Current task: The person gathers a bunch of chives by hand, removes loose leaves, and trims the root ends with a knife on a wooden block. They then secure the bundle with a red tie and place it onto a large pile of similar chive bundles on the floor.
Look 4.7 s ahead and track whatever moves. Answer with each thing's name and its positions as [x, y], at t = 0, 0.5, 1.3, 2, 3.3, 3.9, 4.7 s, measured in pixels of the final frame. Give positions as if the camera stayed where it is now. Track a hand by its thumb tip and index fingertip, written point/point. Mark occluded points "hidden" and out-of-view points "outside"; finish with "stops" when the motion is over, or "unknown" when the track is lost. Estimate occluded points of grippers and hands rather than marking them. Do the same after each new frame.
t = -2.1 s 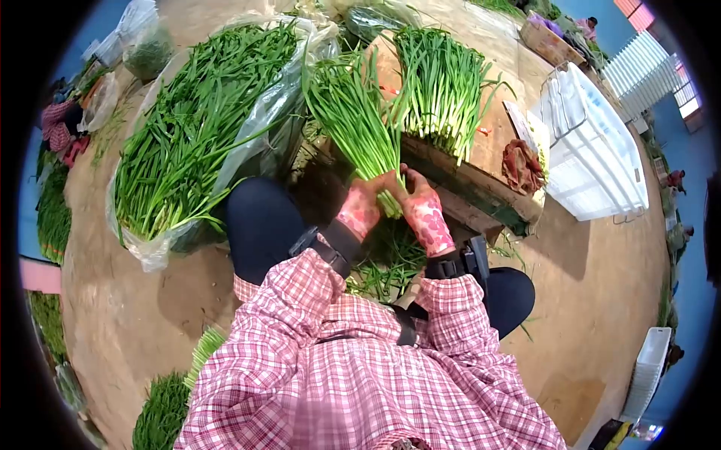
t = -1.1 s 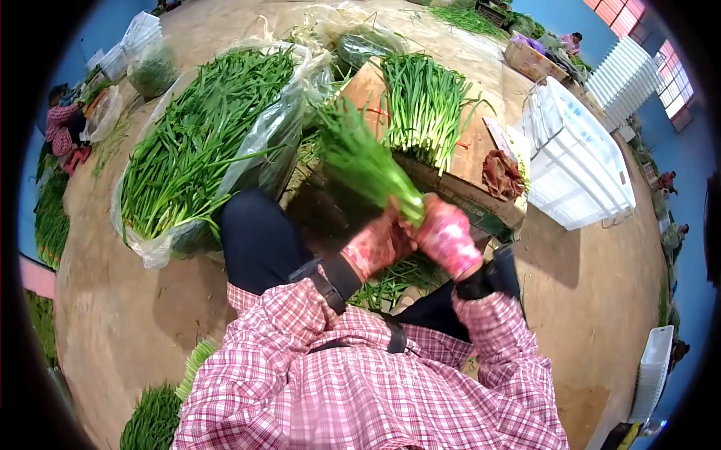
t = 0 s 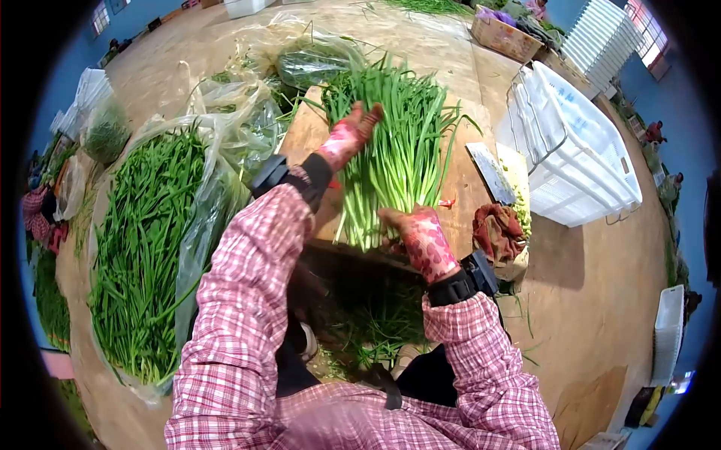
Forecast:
left hand: [380, 110]/[352, 104] [408, 192]/[417, 188] [408, 199]/[415, 194] [407, 182]/[422, 183] [390, 154]/[402, 131] [341, 159]/[346, 153] [292, 175]/[292, 164]
right hand: [380, 211]/[388, 218] [375, 259]/[379, 269] [364, 45]/[353, 44] [376, 295]/[372, 283] [452, 218]/[458, 221] [402, 203]/[412, 204] [399, 308]/[405, 297]

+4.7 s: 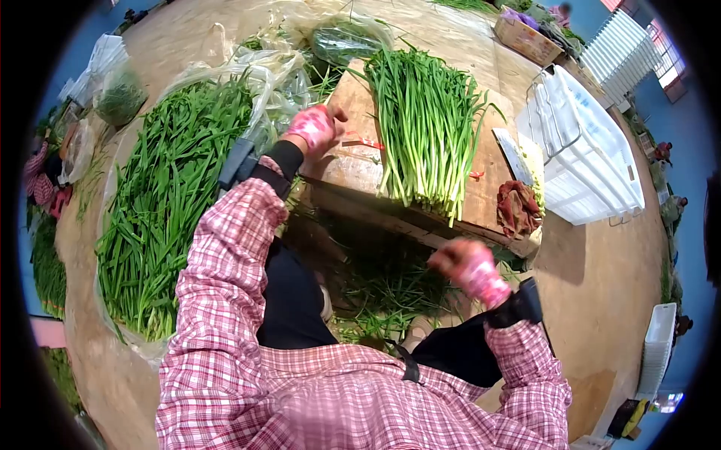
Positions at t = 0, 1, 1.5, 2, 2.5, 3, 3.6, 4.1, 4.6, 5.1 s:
left hand: [341, 131]/[340, 121] [429, 141]/[442, 137] [418, 127]/[428, 120] [371, 126]/[371, 112] [426, 149]/[440, 136] [424, 149]/[439, 142] [423, 148]/[440, 140] [350, 146]/[348, 131] [372, 125]/[376, 122] [369, 129]/[373, 125]
right hand: [435, 261]/[440, 253] [432, 171]/[439, 169] [425, 279]/[428, 279] [482, 154]/[489, 147] [431, 167]/[431, 154] [432, 200]/[430, 194] [415, 300]/[412, 292] [484, 180]/[495, 173] [487, 161]/[483, 163] [489, 162]/[485, 166]

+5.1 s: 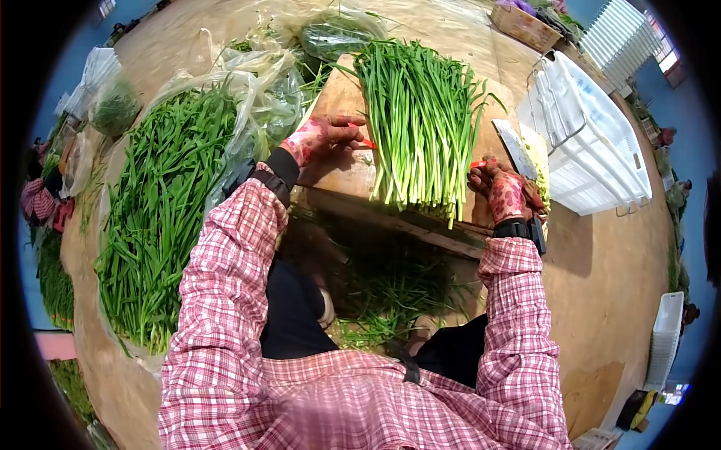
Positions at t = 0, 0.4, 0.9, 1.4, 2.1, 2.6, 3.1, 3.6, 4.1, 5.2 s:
bunch of green chives: [421, 126] [429, 123] [415, 112] [401, 112] [393, 103] [371, 92] [376, 92] [395, 102] stops
red tie: [370, 144] [417, 123] [453, 135] [463, 142] [465, 139] [463, 135] [460, 132] [464, 127] [460, 128] [455, 135]
left hand: [357, 130]/[363, 124] [414, 121]/[417, 123] [452, 132]/[456, 135] [456, 144]/[465, 140] [462, 136]/[461, 133] [456, 131]/[453, 130] [456, 134]/[453, 133] [458, 126]/[456, 120] [460, 132]/[453, 127] [458, 147]/[458, 124]
right hand: [489, 158]/[485, 161] [480, 131]/[475, 131] [461, 105]/[459, 107] [472, 128]/[472, 127] [477, 139]/[475, 136] [466, 135]/[463, 133] [465, 145]/[464, 140] [467, 143]/[466, 140] [465, 146]/[465, 144] [462, 136]/[466, 138]

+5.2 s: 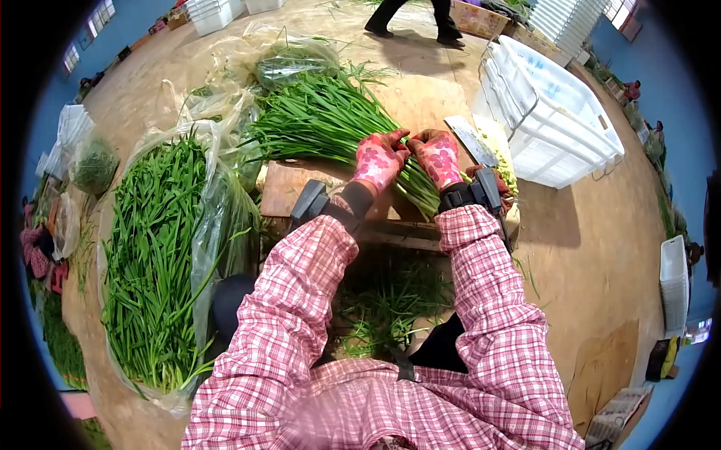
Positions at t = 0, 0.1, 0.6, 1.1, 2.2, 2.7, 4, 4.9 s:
red tie: [404, 142] [405, 143] [404, 163] hidden [410, 153] hidden [418, 152] [413, 150]
left hand: [407, 152]/[404, 131] [409, 149]/[403, 131] [424, 141]/[409, 149] [409, 149]/[400, 154] [405, 131]/[402, 135] [406, 150]/[409, 135] [416, 160]/[418, 155] [409, 138]/[406, 137]
right hand: [410, 141]/[415, 142] [411, 142]/[414, 143] [417, 140]/[416, 143] [409, 144]/[415, 147] [412, 154]/[420, 152] [405, 142]/[416, 140] [418, 142]/[421, 143] [426, 149]/[425, 149]

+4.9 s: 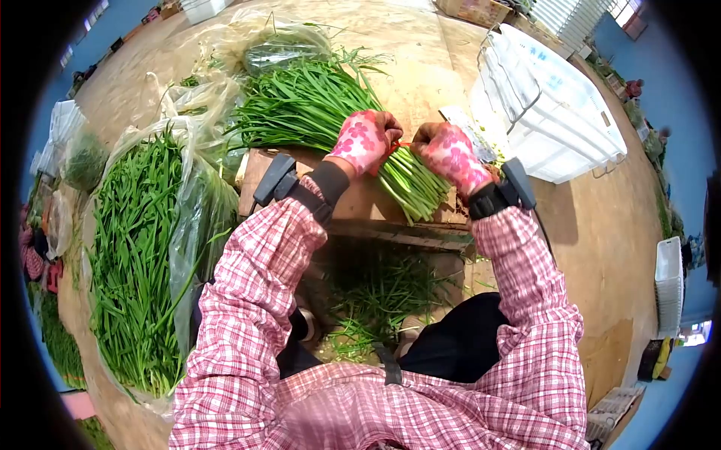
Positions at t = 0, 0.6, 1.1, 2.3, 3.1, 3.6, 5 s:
bunch of green chives: [327, 116] [324, 114] [337, 120] [331, 123] [296, 133] [293, 133] [299, 136]
steel cleaver with black handle: [467, 129] [467, 129] [467, 129] [483, 139] [431, 140] [407, 130] [391, 117]
left hand: [399, 132]/[395, 131] [393, 137]/[398, 137] [391, 161]/[412, 117] [402, 158]/[414, 119] [393, 162]/[393, 124] [391, 159]/[391, 128] [394, 148]/[392, 134]
right hand: [418, 145]/[416, 144] [414, 144]/[413, 145] [455, 135]/[451, 136] [490, 187]/[499, 160] [435, 183]/[439, 190] [427, 174]/[432, 186] [415, 170]/[416, 171]

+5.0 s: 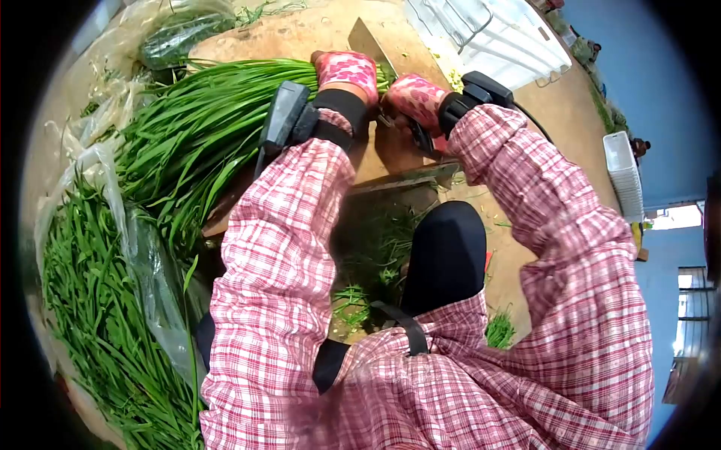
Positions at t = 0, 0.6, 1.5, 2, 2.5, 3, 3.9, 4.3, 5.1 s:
bunch of green chives: [242, 110] [250, 98] [251, 102] [244, 107] [256, 101] [287, 74] [281, 90] [292, 96] [266, 114]
steel cleaver with black handle: [375, 58] [446, 46] [419, 85] [416, 82] [422, 65] [425, 49] [414, 55] [392, 46] [432, 63]
left hand: [367, 95]/[358, 79] [374, 112]/[361, 72] [374, 105]/[359, 70] [371, 103]/[363, 66] [374, 111]/[362, 67] [384, 111]/[366, 66] [364, 110]/[373, 63] [364, 121]/[379, 68] [374, 119]/[372, 71]
right hand: [394, 114]/[396, 115] [433, 83]/[442, 102] [417, 118]/[424, 139] [414, 120]/[425, 139] [417, 103]/[423, 123] [420, 99]/[416, 99] [422, 78]/[418, 60] [383, 67]/[384, 67] [435, 110]/[439, 82]

